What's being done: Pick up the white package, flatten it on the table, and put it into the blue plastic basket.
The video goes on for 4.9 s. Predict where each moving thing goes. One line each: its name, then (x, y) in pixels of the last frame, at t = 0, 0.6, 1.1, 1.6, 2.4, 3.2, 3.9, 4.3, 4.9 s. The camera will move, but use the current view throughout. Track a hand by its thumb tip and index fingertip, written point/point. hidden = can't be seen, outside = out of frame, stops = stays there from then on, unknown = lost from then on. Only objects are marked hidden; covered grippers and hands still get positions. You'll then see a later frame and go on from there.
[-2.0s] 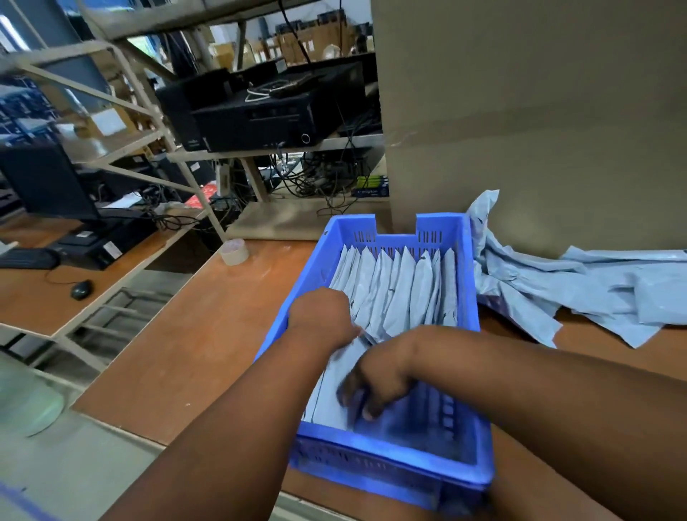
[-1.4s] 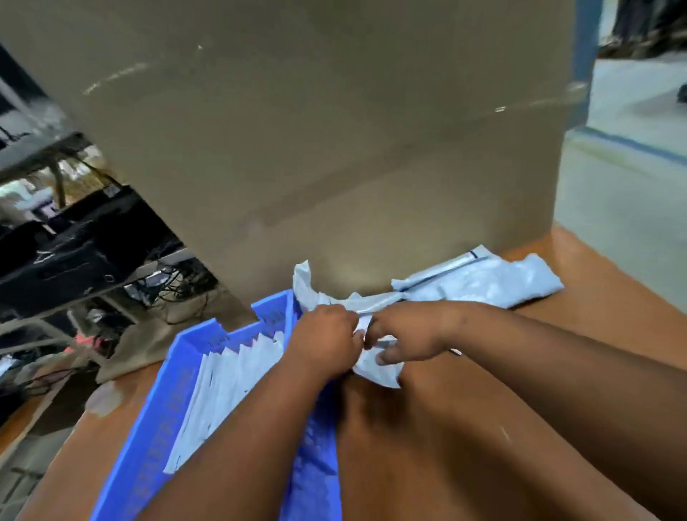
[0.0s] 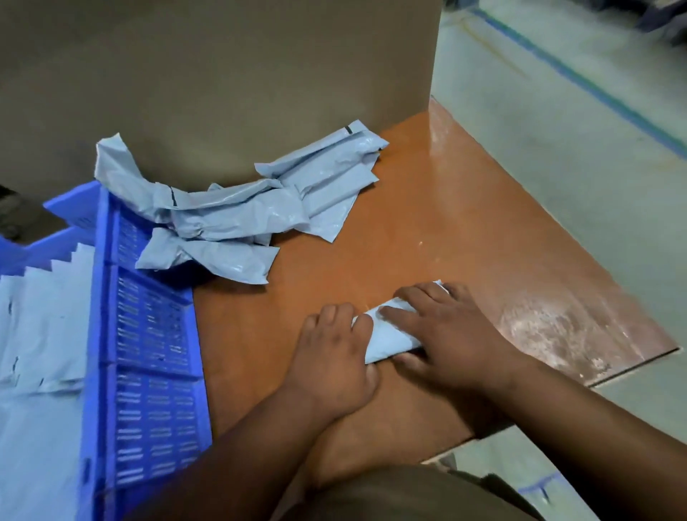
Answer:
white plastic package: (389, 329) (415, 372) (404, 359) (414, 354) (416, 356) (400, 366) (402, 360) (399, 355) (401, 351)
left hand: (369, 366)/(361, 335) (418, 404)/(391, 340) (409, 378)/(379, 330) (366, 365)/(341, 326) (368, 364)/(339, 329) (418, 342)/(393, 308) (453, 379)/(422, 329) (444, 393)/(419, 343) (393, 401)/(370, 353)
right hand: (401, 358)/(389, 318) (418, 366)/(411, 320) (415, 349)/(405, 304) (376, 357)/(371, 318) (373, 360)/(366, 319) (422, 335)/(409, 297) (461, 373)/(438, 324) (457, 387)/(436, 337) (403, 398)/(378, 351)

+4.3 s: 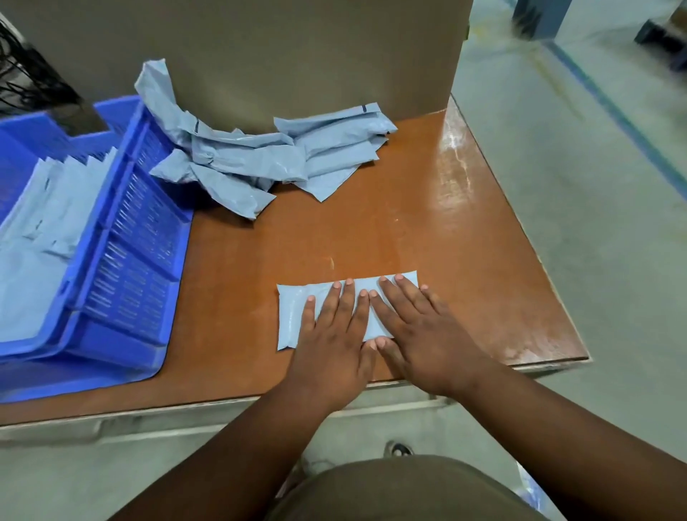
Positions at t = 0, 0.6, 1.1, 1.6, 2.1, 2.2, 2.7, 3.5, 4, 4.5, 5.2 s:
white plastic package: (349, 309) (351, 307) (348, 309) (354, 300) (365, 301) (364, 300) (343, 307) outside (38, 302) (66, 322) (39, 313)
left hand: (370, 340)/(362, 295) (325, 335)/(319, 293) (316, 337)/(299, 293) (345, 307)/(341, 265) (350, 307)/(338, 266) (353, 301)/(339, 263) (362, 296)/(345, 283) outside (32, 277)/outside (34, 293)/outside (0, 303)/outside
right hand: (381, 336)/(378, 293) (333, 333)/(326, 292) (335, 332)/(340, 288) (366, 303)/(362, 268) (390, 306)/(392, 264) (395, 304)/(396, 262) (420, 294)/(410, 264) (76, 242)/(48, 226) (6, 250)/(21, 257) (65, 314)/(80, 297) (32, 345)/(57, 331)

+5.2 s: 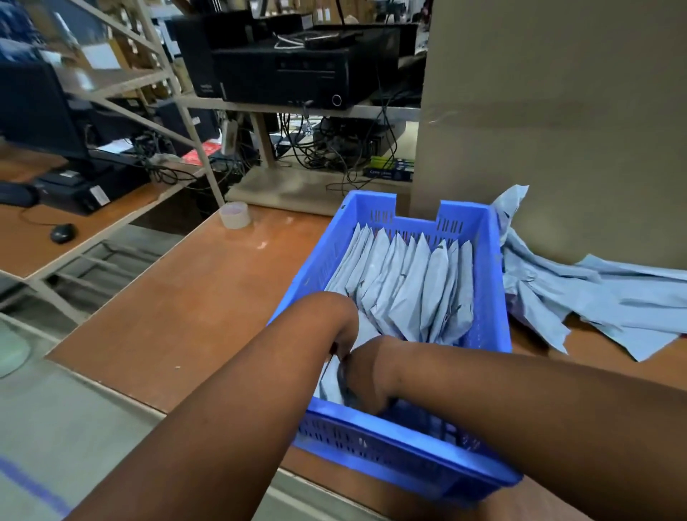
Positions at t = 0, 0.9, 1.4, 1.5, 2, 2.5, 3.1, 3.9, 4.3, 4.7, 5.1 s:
white plastic package: (341, 365) (340, 362) (355, 368) (358, 354) stops
white plastic package: (537, 312) (537, 312) (537, 312) (537, 312) (541, 316) (487, 303) (560, 393) outside (639, 505) (630, 503) (647, 505)
left hand: (341, 352)/(329, 356) (329, 343)/(327, 359) (377, 310)/(362, 318) (397, 294)/(382, 301) (578, 273)/(563, 269) (508, 291)/(517, 273) (596, 410)/(590, 373) outside outside outside outside
right hand: (362, 410)/(371, 399) (350, 407)/(354, 352) (380, 389)/(393, 356) (407, 363)/(419, 336) (604, 304)/(590, 276) (534, 351)/(543, 314) (671, 435)/(632, 392) outside outside outside outside

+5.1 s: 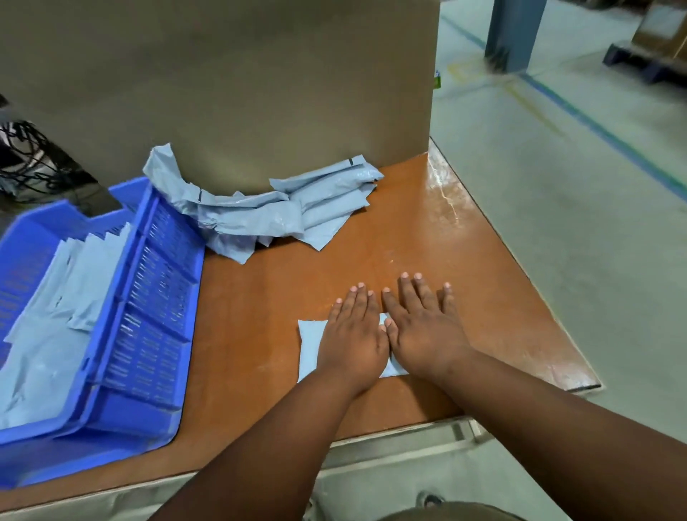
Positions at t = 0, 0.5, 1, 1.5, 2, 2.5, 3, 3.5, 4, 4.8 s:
white plastic package: (360, 347) (362, 344) (354, 345) (367, 355) (360, 353) (350, 347) (352, 348) (349, 348) (354, 348) (346, 324)
left hand: (381, 320)/(371, 289) (349, 332)/(341, 304) (341, 338)/(328, 305) (337, 341)/(324, 303) (367, 373)/(361, 328) (329, 371)/(314, 328) (318, 382)/(310, 341) (332, 350)/(323, 316) (364, 345)/(360, 311) (344, 314)/(330, 307)
right hand: (387, 315)/(388, 284) (360, 332)/(358, 307) (356, 335)/(356, 300) (386, 341)/(391, 316) (394, 384)/(388, 339) (365, 369)/(359, 327) (343, 372)/(334, 334) (368, 339)/(368, 301) (369, 342)/(354, 309) (407, 327)/(394, 316)

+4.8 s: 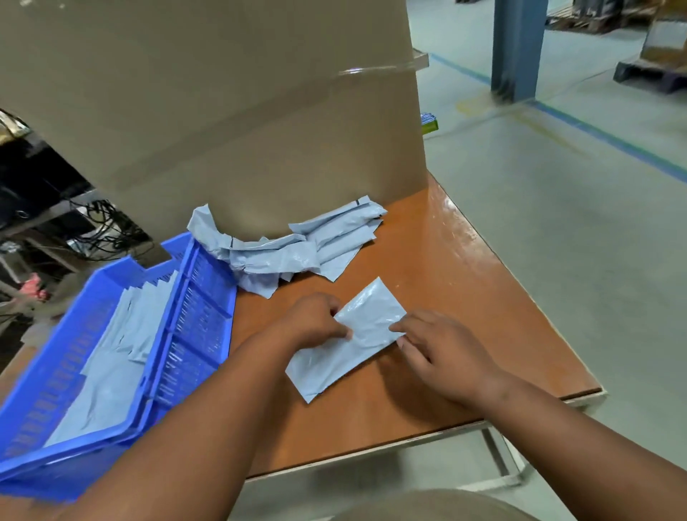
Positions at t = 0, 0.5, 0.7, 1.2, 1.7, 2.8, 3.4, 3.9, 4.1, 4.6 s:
white plastic package: (347, 339) (125, 318) (44, 352) (89, 418) (110, 419) (107, 408) (105, 393) stops
white package with black stripe: (264, 243) (264, 243) (264, 243) (264, 243) (264, 243) (264, 243) (264, 243) (272, 241) (277, 244) (289, 260)
crumpled white plastic package: (277, 259) (277, 259) (277, 259) (277, 259) (277, 259) (277, 259) (277, 259) (271, 258) (271, 260) (278, 276)
left hand: (351, 334)/(339, 329) (152, 304)/(129, 298) (78, 326)/(48, 329) (128, 396)/(111, 406) (114, 411)/(92, 421) (111, 379)/(109, 372) (124, 277)/(118, 286) (238, 249)/(238, 245) (234, 252)/(241, 243) (245, 268)/(250, 263)
right hand: (402, 341)/(393, 333) (174, 310)/(170, 300) (75, 337)/(74, 322) (108, 408)/(115, 380) (136, 424)/(139, 399) (116, 432)/(141, 394) (105, 351)/(133, 322) (271, 250)/(278, 240) (286, 256)/(290, 249) (297, 265)/(292, 236)

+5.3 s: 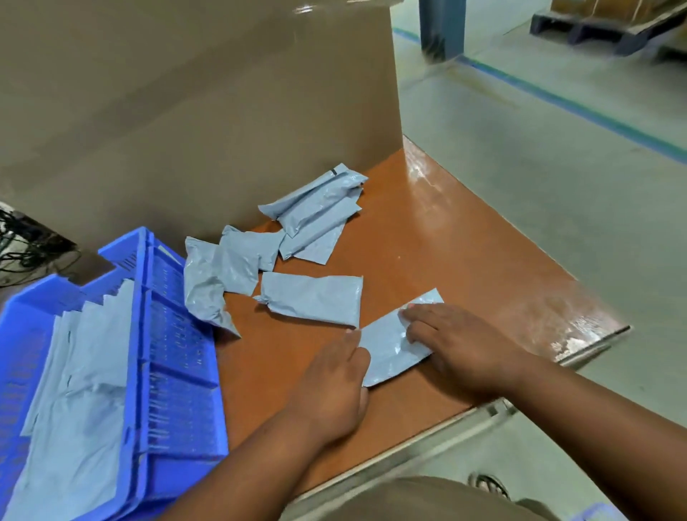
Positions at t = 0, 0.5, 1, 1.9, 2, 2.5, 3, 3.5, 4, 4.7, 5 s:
white package with black stripe: (392, 342) (396, 369) (385, 376) (395, 370) (393, 368) (394, 364) (399, 362) (398, 363) (404, 361) (398, 364) (398, 358)
crumpled white plastic package: (311, 298) (311, 298) (298, 279) stops
left hand: (353, 389)/(357, 370) (367, 367)/(359, 354) (359, 305)/(348, 290) (424, 360)/(405, 323) (419, 358)/(398, 321) (386, 374)/(363, 339) (400, 384)/(375, 342) (416, 387)/(394, 346) (377, 412)/(355, 375) (355, 417)/(329, 381) (408, 381)/(387, 343)
right hand: (428, 350)/(413, 339) (424, 360)/(409, 335) (387, 354)/(383, 324) (424, 344)/(409, 308) (419, 343)/(408, 304) (390, 366)/(373, 331) (426, 366)/(407, 325) (430, 380)/(415, 337) (385, 409)/(364, 368) (448, 360)/(437, 313) (416, 379)/(401, 341)

